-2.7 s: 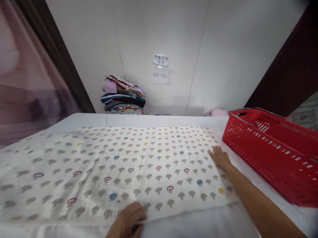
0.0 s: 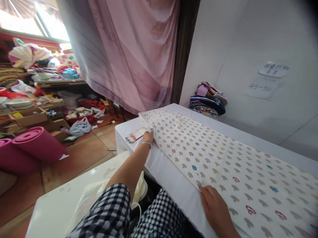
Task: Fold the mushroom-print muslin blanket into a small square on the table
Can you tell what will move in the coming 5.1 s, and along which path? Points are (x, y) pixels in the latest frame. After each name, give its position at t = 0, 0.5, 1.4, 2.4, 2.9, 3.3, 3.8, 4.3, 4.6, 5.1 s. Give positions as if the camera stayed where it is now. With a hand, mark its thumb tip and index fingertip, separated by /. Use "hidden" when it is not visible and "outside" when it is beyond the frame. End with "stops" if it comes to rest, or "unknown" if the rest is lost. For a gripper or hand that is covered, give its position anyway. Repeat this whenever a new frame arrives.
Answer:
mushroom-print muslin blanket: (219, 159) (220, 159) (260, 187) (255, 182) (283, 197) (279, 194) (272, 192) (267, 191) stops
left hand: (153, 131)/(152, 133) (152, 130)/(150, 132) (191, 121)/(188, 123) (204, 173)/(210, 172) (212, 184)/(221, 187) (214, 187)/(222, 190) (220, 195)/(228, 199) (221, 199)/(229, 206) (222, 202)/(230, 209) (249, 221)/(252, 226)
right hand: (203, 195)/(197, 189) (202, 196)/(197, 187) (208, 188)/(204, 183) (251, 180)/(250, 174) outside unknown

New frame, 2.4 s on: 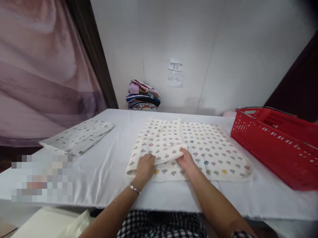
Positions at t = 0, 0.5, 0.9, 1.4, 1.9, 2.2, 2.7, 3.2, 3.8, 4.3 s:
mushroom-print muslin blanket: (181, 147) (193, 146) (191, 146) (190, 147) (189, 147) (189, 148) (190, 147) stops
left hand: (150, 164)/(155, 160) (158, 168)/(164, 166) (159, 170)/(166, 167) (164, 172)/(169, 171) (165, 175)/(171, 175) (166, 176)/(172, 176) (182, 174)/(185, 176) (182, 177)/(187, 178) (183, 178)/(186, 182) (175, 179)/(179, 178)
right hand: (179, 147)/(179, 143) (236, 145)/(232, 143) unknown

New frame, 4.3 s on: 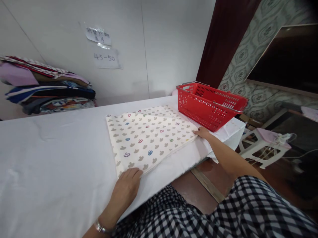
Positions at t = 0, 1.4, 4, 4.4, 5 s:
mushroom-print muslin blanket: (148, 136) (150, 138) (96, 99) (90, 115) (107, 144)
left hand: (137, 178)/(142, 173) (122, 187)/(123, 177) unknown
right hand: (193, 132)/(197, 132) (192, 131)/(193, 132) (158, 72)/(160, 71) (155, 109)/(156, 107) (160, 144)/(160, 144)

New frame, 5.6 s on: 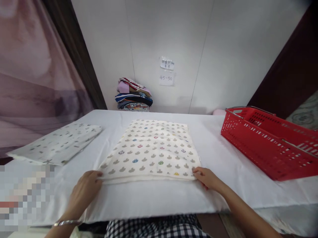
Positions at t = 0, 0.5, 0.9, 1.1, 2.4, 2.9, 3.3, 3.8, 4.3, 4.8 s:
left hand: (99, 178)/(103, 173) (149, 157)/(152, 156) (150, 158)/(152, 156) (150, 159)/(152, 156) (150, 159)/(152, 156) (150, 158)/(153, 156) (145, 167)/(148, 164) (121, 178)/(122, 175) (136, 177)/(138, 173) (138, 174)/(142, 171)
right hand: (195, 174)/(193, 173) (192, 137)/(189, 138) (186, 133)/(187, 134) (185, 133)/(187, 134) (189, 129)/(189, 126) (189, 134)/(192, 128) unknown

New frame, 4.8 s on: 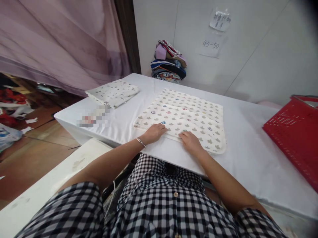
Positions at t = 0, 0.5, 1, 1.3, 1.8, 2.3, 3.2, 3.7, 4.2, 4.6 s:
left hand: (163, 131)/(166, 131) (160, 132)/(164, 131) (160, 135)/(165, 133) (161, 134)/(164, 133) (163, 137)/(166, 132) (163, 132)/(166, 130) (170, 138)/(168, 139) (170, 136)/(168, 139) (169, 136)/(170, 137) (158, 136)/(159, 135)

